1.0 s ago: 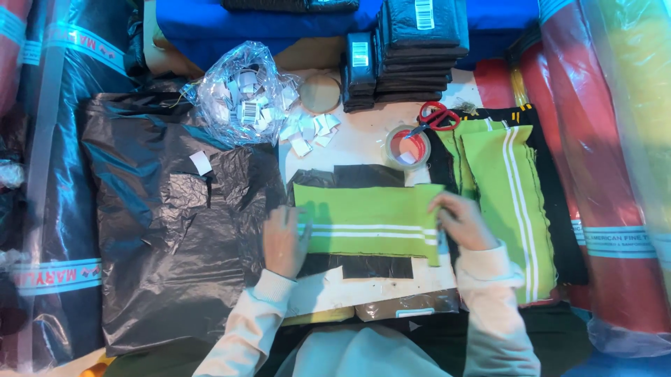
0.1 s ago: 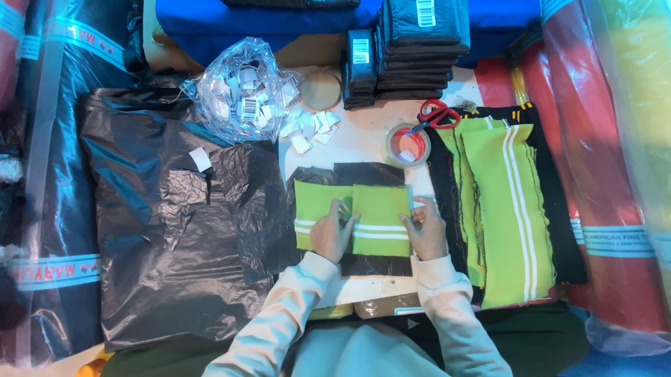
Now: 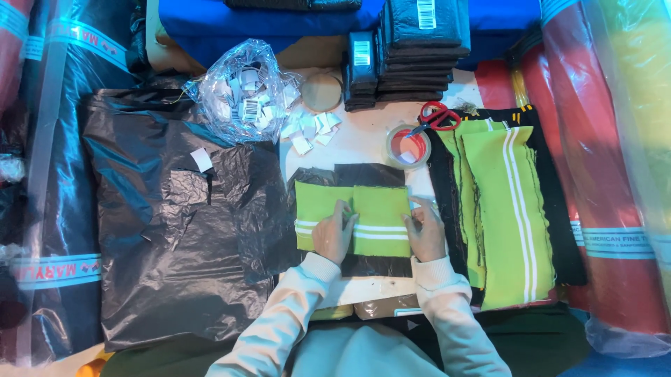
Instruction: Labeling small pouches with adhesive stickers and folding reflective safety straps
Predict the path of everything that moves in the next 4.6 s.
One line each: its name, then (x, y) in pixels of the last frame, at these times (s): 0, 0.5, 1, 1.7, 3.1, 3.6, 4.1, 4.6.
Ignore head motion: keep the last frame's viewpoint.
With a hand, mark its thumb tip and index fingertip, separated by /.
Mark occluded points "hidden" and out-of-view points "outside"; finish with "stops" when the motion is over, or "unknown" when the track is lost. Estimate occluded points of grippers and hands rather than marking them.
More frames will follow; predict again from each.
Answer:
lime green strap with two white stripes: (353, 219) (353, 219) (333, 212) (320, 220) (346, 225) (347, 212) (347, 209) (348, 217)
left hand: (356, 218)/(349, 214) (374, 233)/(366, 200) (327, 219)/(331, 210) (297, 220)/(294, 212) (355, 243)/(354, 243) (343, 220)/(342, 211) (339, 196)/(329, 193) (331, 203)/(327, 197)
right hand: (404, 218)/(411, 199) (394, 229)/(412, 208) (348, 234)/(359, 207) (319, 234)/(318, 208) (367, 217)/(359, 201) (366, 219)/(365, 212) (361, 197)/(365, 195) (362, 205)/(369, 201)

